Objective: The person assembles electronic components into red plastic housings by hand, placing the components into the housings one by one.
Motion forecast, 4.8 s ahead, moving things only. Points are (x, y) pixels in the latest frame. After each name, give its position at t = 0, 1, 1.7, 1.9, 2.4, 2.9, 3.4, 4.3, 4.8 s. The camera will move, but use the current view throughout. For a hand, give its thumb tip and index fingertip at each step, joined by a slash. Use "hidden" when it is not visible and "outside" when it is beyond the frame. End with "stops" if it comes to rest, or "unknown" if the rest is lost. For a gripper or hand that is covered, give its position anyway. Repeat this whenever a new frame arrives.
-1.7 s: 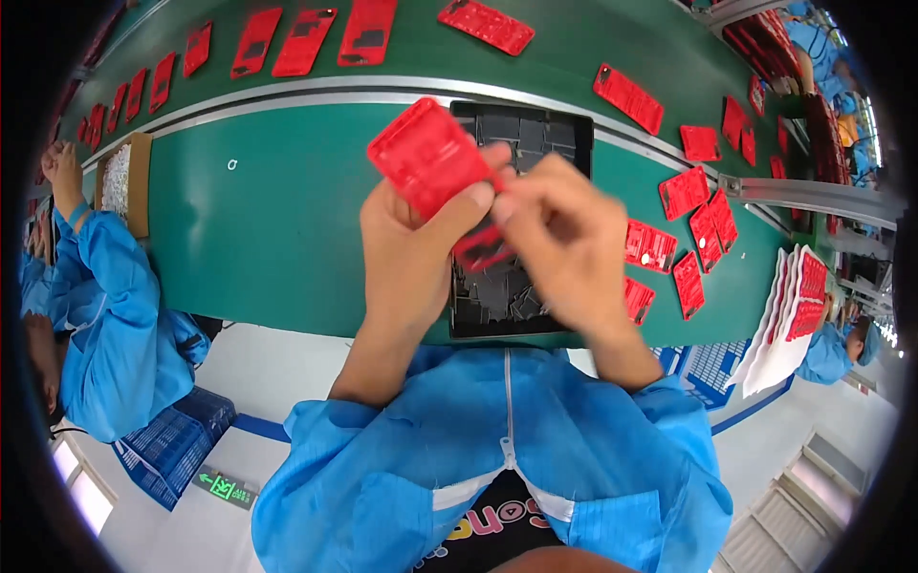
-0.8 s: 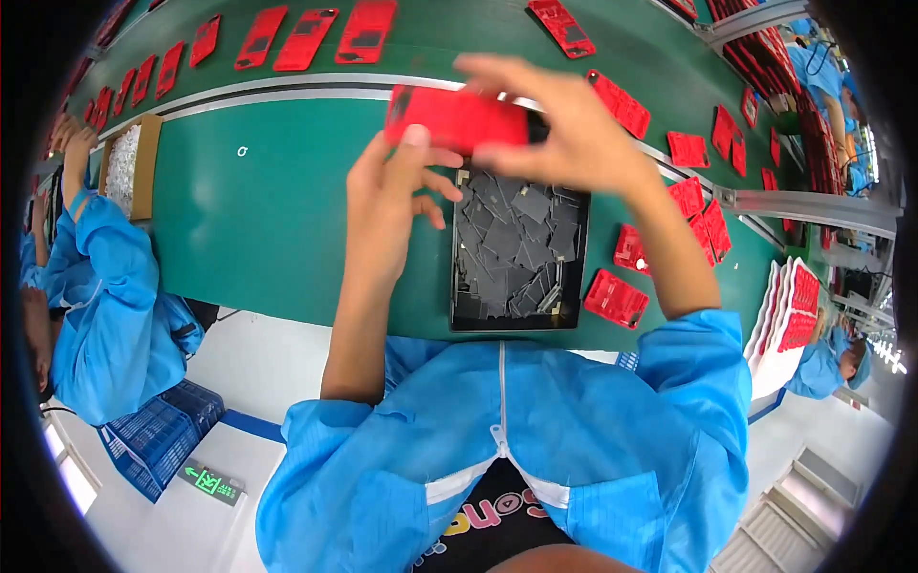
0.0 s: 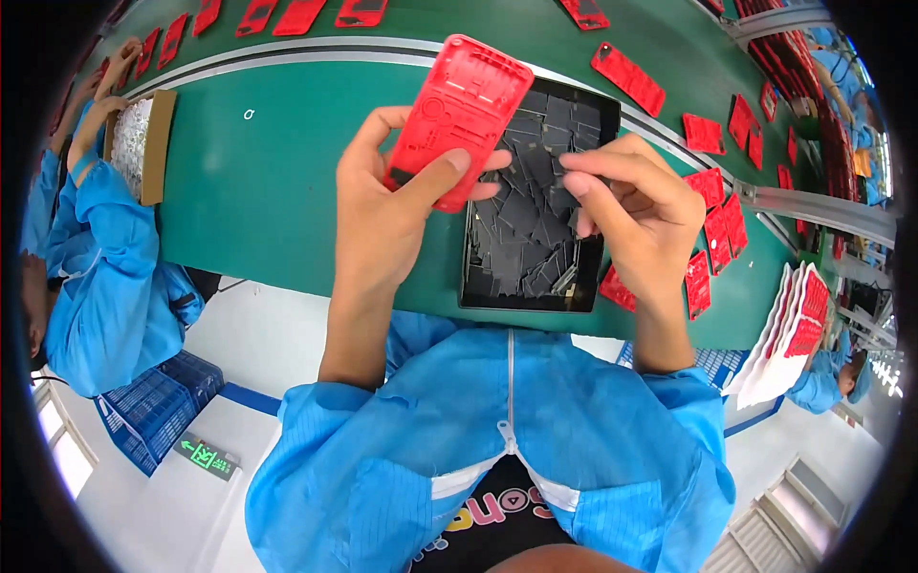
red plastic housing: (456, 125) (461, 121) (432, 152) (420, 152) (433, 163) (481, 77) outside (577, 10) (577, 10)
red plastic housing: (628, 79) (628, 79) (628, 79) (628, 79) (628, 79) (628, 79) (628, 79) (466, 135) (460, 138)
flat black component: (556, 166) (502, 154) (480, 171) (459, 175) (473, 192) (515, 98) hidden hidden hidden
left hand: (461, 139)/(451, 112) (458, 158)/(437, 116) (474, 169)/(462, 126) (458, 163)/(455, 127) (476, 188)/(476, 144) (458, 132)/(445, 101) (417, 142)/(420, 117) (455, 147)/(448, 126) (465, 166)/(440, 134)
right hand: (567, 182)/(570, 159) (532, 162)/(541, 148) (522, 186)/(520, 158) (597, 188)/(554, 163) (496, 218)/(502, 200) (557, 98)/(546, 100) (600, 0)/(632, 3) (553, 166)/(560, 148) (595, 150)/(593, 137)

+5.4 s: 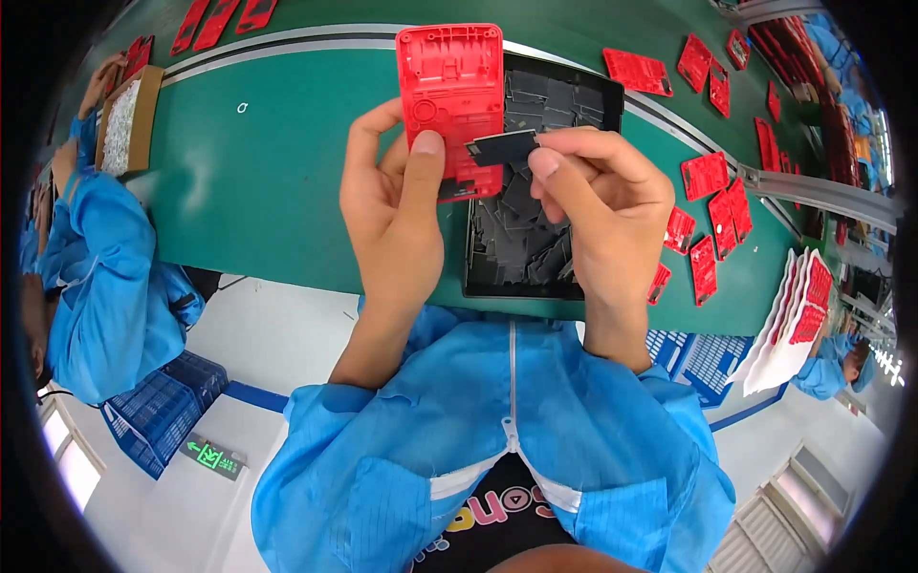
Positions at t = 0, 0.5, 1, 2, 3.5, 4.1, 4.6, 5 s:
red plastic housing: (452, 112) (443, 115) (427, 138) (599, 1) outside stops
red plastic housing: (637, 72) (637, 72) (637, 72) (637, 72) (426, 149) (454, 143) (477, 137) (476, 131)
flat black component: (502, 148) (488, 146) (464, 159) (608, 9) hidden hidden hidden hidden
flat black component: hidden hidden hidden hidden hidden (533, 180) (534, 150) (518, 163)
left hand: (427, 135)/(420, 103) (437, 150)/(416, 108) (471, 153)/(467, 120) (430, 132)/(423, 101) (390, 119)/(440, 104) (443, 143)/(445, 121) (415, 143)/(440, 111) (425, 158)/(427, 113)
right hand: (537, 166)/(547, 142) (523, 161)/(530, 146) (491, 190)/(497, 172) (625, 11)/(619, 22) (543, 141)/(552, 122) (555, 167)/(563, 134) (560, 151)/(571, 131) (543, 165)/(557, 156)

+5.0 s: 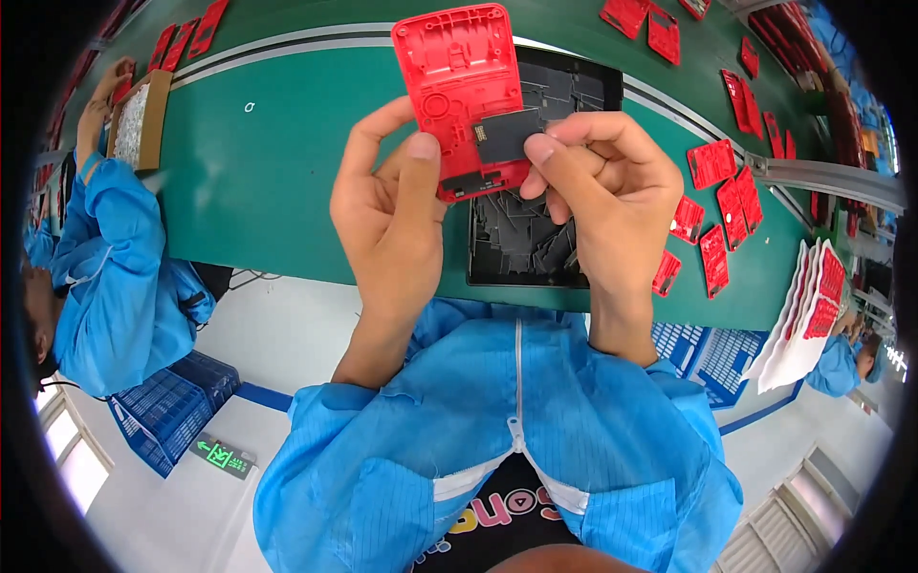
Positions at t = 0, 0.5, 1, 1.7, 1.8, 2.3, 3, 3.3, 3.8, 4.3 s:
red plastic housing: (463, 105) (462, 107) (456, 110) (428, 124) (431, 126) outside outside stops
red plastic housing: (624, 13) (624, 13) (624, 13) (624, 13) (624, 13) (624, 13) outside outside (415, 99) (396, 112)
flat black component: (508, 136) (503, 141) (499, 141) (468, 161) (470, 164) outside outside stops
left hand: (420, 141)/(423, 99) (426, 149)/(423, 108) (423, 154)/(424, 108) (474, 146)/(471, 114) (476, 147)/(475, 115) (377, 112)/(386, 93) (366, 111)/(389, 97) (408, 105)/(435, 98) (421, 106)/(444, 120) (434, 132)/(427, 112)
right hand: (538, 143)/(551, 135) (533, 145)/(544, 132) (527, 150)/(539, 133) (487, 183)/(488, 165) (484, 181)/(485, 169) (553, 12)/(554, 31) outside (518, 32)/outside (547, 89)/(549, 77) (572, 94)/(571, 80)

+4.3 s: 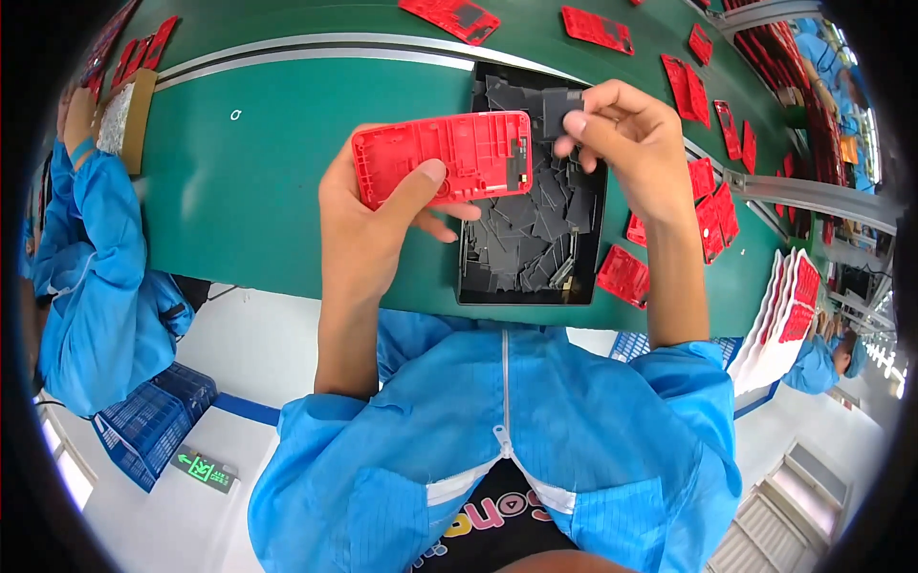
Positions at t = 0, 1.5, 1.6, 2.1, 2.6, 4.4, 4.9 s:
red plastic housing: (442, 159) (389, 153) (404, 147) (451, 150) (451, 156) (422, 145) outside
flat black component: (561, 112) (482, 161) (480, 160) (488, 167) (480, 178) (460, 172) hidden
left hand: (436, 156)/(427, 133) (438, 176)/(414, 113) (435, 179)/(411, 116) (450, 181)/(429, 122) (460, 185)/(431, 122) (457, 150)/(429, 92) (418, 147)/(408, 118)
right hand: (569, 120)/(568, 106) (509, 159)/(511, 133) (508, 158)/(510, 137) (517, 167)/(527, 152) (513, 182)/(518, 166) (470, 191)/(493, 191) outside

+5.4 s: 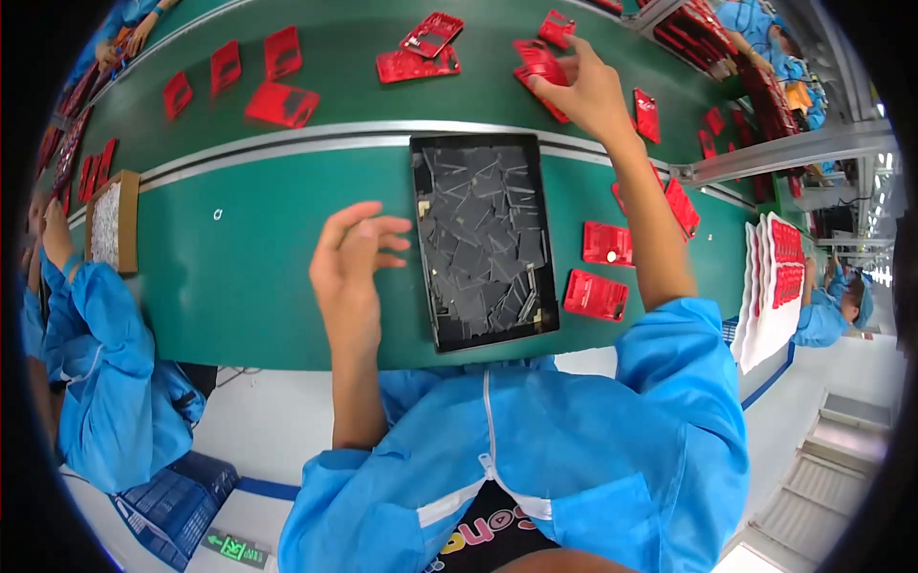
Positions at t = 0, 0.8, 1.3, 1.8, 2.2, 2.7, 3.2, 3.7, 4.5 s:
red plastic housing: (541, 64) (374, 233) (399, 217) (422, 201) (426, 224) (439, 214) (434, 221) (396, 240) (356, 220)
flat black component: hidden (460, 144) (495, 212) (482, 232) (450, 240) (464, 236) (460, 244) (418, 262) (375, 240)
left hand: (365, 222)/(378, 209) (378, 247)/(370, 224) (368, 214)/(385, 198) (381, 230)/(384, 208) (407, 239)/(402, 205) (412, 238)/(411, 210) (416, 242)/(402, 217) (416, 242)/(411, 210) (393, 216)/(401, 200)
right hand: (529, 91)/(559, 52) (479, 152)/(477, 137) (500, 209)/(502, 182) (463, 237)/(470, 217) (473, 234)/(478, 211) (482, 233)/(486, 215) (477, 236)/(481, 217) (444, 269)/(444, 246) (410, 237)/(422, 244)

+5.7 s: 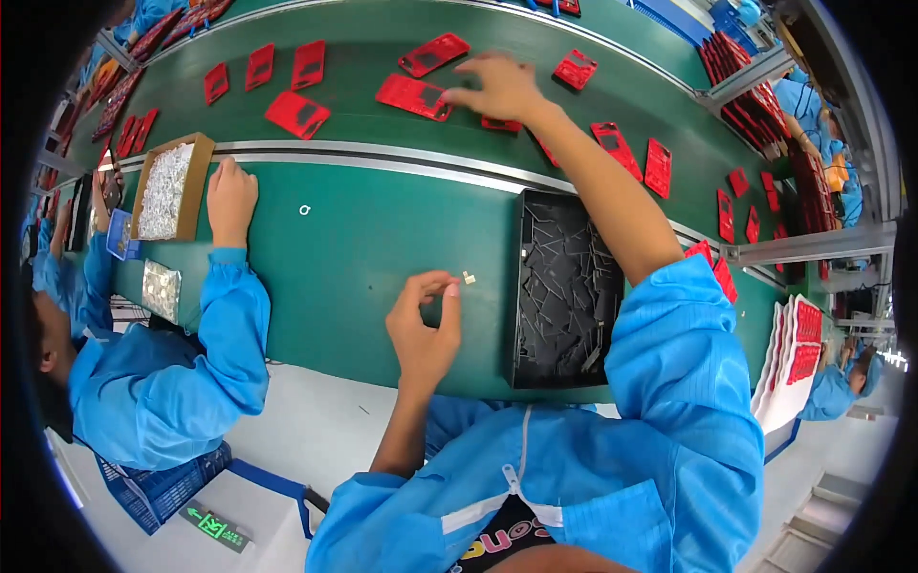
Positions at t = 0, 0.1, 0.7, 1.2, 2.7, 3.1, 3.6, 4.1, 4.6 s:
red plastic housing: (546, 149) (546, 149) (569, 118) (466, 280) (534, 261) (536, 266) (534, 268) (544, 274) (531, 277)
flat black component: hidden hidden hidden hidden (570, 291) (566, 291) (569, 291) (570, 299) (553, 302)
left hand: (456, 285)/(449, 278) (459, 286)/(453, 278) (469, 274)/(462, 267) (438, 254)/(448, 251) (528, 289)/(511, 258) (542, 302)/(520, 265) (545, 304)/(519, 270) (556, 309)/(528, 251) (568, 298)/(550, 261)
right hand: (463, 94)/(478, 66) (496, 73)/(518, 55) (565, 141)/(580, 97) (581, 252)/(578, 227) (590, 295)/(595, 279) (586, 298)/(595, 287) (587, 300)/(596, 290) (584, 305)/(593, 294) (577, 308)/(582, 296)

